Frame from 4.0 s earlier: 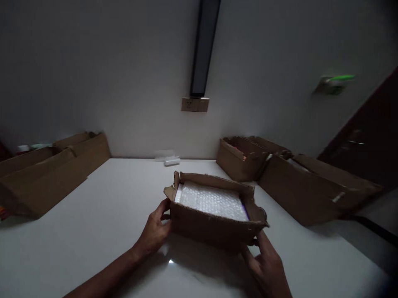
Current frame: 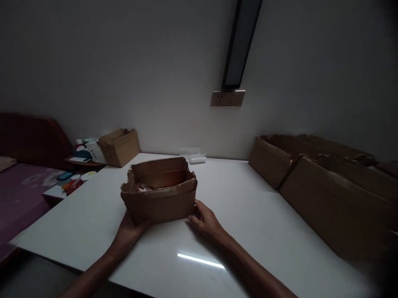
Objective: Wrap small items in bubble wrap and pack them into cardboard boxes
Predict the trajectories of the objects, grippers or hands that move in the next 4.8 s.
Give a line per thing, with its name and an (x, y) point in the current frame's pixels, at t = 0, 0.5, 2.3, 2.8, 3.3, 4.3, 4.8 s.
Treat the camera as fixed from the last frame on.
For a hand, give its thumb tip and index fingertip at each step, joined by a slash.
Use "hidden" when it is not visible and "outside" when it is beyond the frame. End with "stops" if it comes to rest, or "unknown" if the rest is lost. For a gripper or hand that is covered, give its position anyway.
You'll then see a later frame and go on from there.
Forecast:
cardboard box with red snack packets: (160, 193) (192, 183) hidden (195, 188) (193, 185) (189, 177) (188, 178)
small bubble wrap sheet: (190, 153) (190, 153) (190, 152) (189, 151) (200, 160) (238, 190) (232, 189)
left hand: (149, 215)/(141, 200) (172, 206)/(169, 191) unknown
right hand: (192, 216)/(189, 198) (216, 209)/(212, 201) (199, 153)/(200, 153) (198, 150)/(197, 151) (222, 167)/(221, 164) (221, 198)/(221, 189) (234, 196)/(233, 191)

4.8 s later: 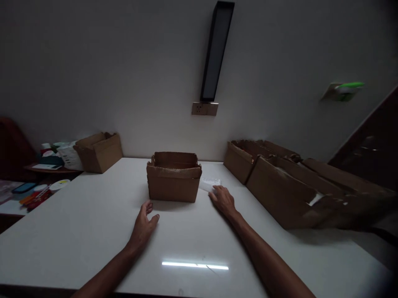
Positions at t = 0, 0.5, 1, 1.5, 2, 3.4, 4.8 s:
small bubble wrap sheet: (211, 185) (226, 186) (213, 240) (193, 246) (193, 250) (197, 240) (197, 248)
left hand: (157, 214)/(151, 202) (168, 232)/(173, 224) (201, 240)/(206, 241) (165, 268)/(182, 256) (169, 275)/(186, 264) (180, 250)/(186, 234) (187, 254)/(191, 238)
right hand: (213, 192)/(212, 188) (228, 196)/(228, 204) (225, 230)/(222, 240) (226, 221)/(225, 219) (199, 236)/(193, 222) (214, 269)/(205, 251) (212, 259)/(207, 247)

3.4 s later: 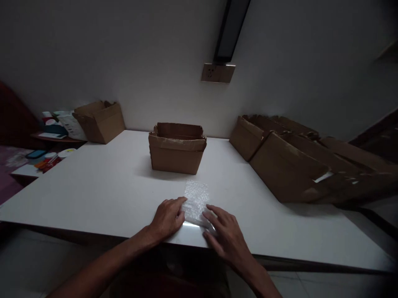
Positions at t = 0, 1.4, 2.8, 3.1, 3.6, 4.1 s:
cardboard box with red snack packets: (177, 150) (177, 150) (177, 150) (180, 150) (186, 172) (181, 176)
small bubble wrap sheet: (196, 205) (196, 211) (206, 207) (206, 207) (242, 194) (185, 160)
left hand: (180, 212)/(187, 201) (186, 215)/(191, 204) (171, 167)/(176, 154) (168, 142)/(173, 137) (169, 179)/(177, 181) (167, 191)/(177, 194)
right hand: (209, 228)/(203, 214) (209, 221)/(205, 212) (209, 206)/(204, 206) (209, 207)/(206, 206) (242, 197)/(242, 195) (197, 161)/(196, 164)

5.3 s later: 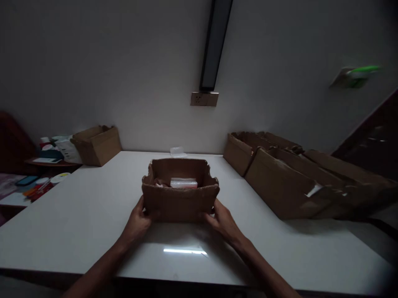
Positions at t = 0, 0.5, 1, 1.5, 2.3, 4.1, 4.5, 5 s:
cardboard box with red snack packets: (180, 193) (211, 195) (224, 165) (230, 156) stops
cardboard box with white product carton: (98, 146) (98, 146) (98, 146) (98, 146) (98, 146) hidden (155, 187) (157, 173)
small bubble wrap sheet: (183, 183) (212, 187) hidden hidden hidden hidden hidden hidden
left hand: (161, 209)/(157, 193) (184, 205)/(183, 188) (208, 175)/(203, 166) (216, 171)/(215, 160) (203, 220)/(210, 209) (115, 198)/(112, 181) (138, 207)/(132, 193) (147, 187)/(140, 178)
right hand: (204, 212)/(203, 198) (231, 218)/(232, 209) (231, 190)/(236, 178) (231, 183)/(234, 175) (226, 182)/(223, 183) unknown

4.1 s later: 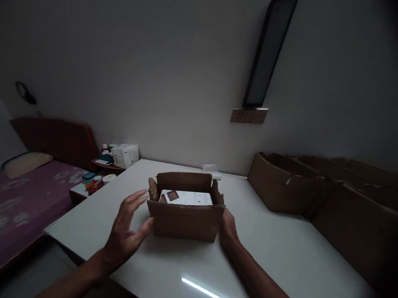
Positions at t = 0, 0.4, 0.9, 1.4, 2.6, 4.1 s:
cardboard box with white product carton: hidden (182, 206) (185, 192) (190, 195) (191, 189) (199, 190)
curled bubble wrap strip: (211, 171) (211, 171) (211, 171) (213, 166) (232, 214) (252, 259)
left hand: (149, 216)/(149, 198) (166, 227)/(160, 209) (176, 207)/(169, 195) (177, 206)/(172, 197) (172, 207)/(171, 196) (174, 220)/(177, 219)

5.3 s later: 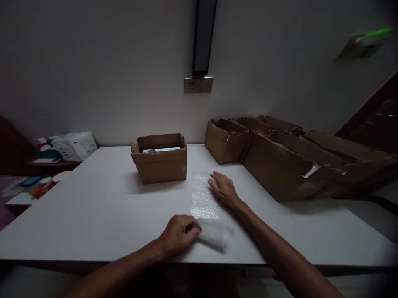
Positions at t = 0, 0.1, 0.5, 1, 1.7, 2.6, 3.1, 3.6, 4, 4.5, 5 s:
curled bubble wrap strip: (208, 215) (207, 208) (203, 203) (201, 208) (201, 213) (201, 220) (196, 216) (196, 215) (202, 223) (199, 219) (196, 220)
left hand: (195, 230)/(196, 236) (195, 218)/(195, 226) (193, 210)/(194, 204) (189, 223)/(197, 220) (190, 231)/(198, 223) (191, 222)/(195, 211) (192, 224)/(187, 202) (191, 223)/(189, 201) (194, 229)/(198, 204) (192, 235)/(198, 212) (186, 229)/(191, 213)
right hand: (210, 181)/(208, 175) (218, 187)/(216, 181) (212, 238)/(205, 220) (212, 224)/(205, 219) (212, 229)/(204, 221) (211, 232)/(206, 217) (204, 223)/(200, 215) (201, 226)/(195, 218) (201, 229)/(201, 199) (204, 215)/(205, 209) (200, 217)/(200, 214)

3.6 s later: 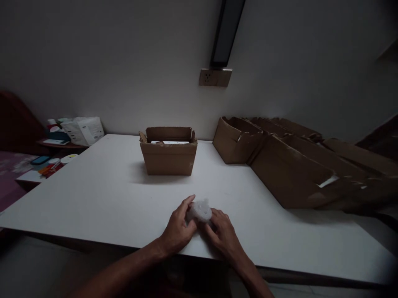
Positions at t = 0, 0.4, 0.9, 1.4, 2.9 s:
curled bubble wrap strip: (201, 212) (206, 220) (204, 216) (201, 217) (166, 130)
left hand: (195, 219)/(195, 197) (198, 226)/(204, 202) (195, 231)/(203, 209) (190, 225)/(197, 209) (152, 155)/(156, 153)
right hand: (205, 223)/(199, 215) (205, 226)/(208, 197) (210, 213)/(211, 208) (206, 215)/(205, 212) (170, 129)/(167, 124)

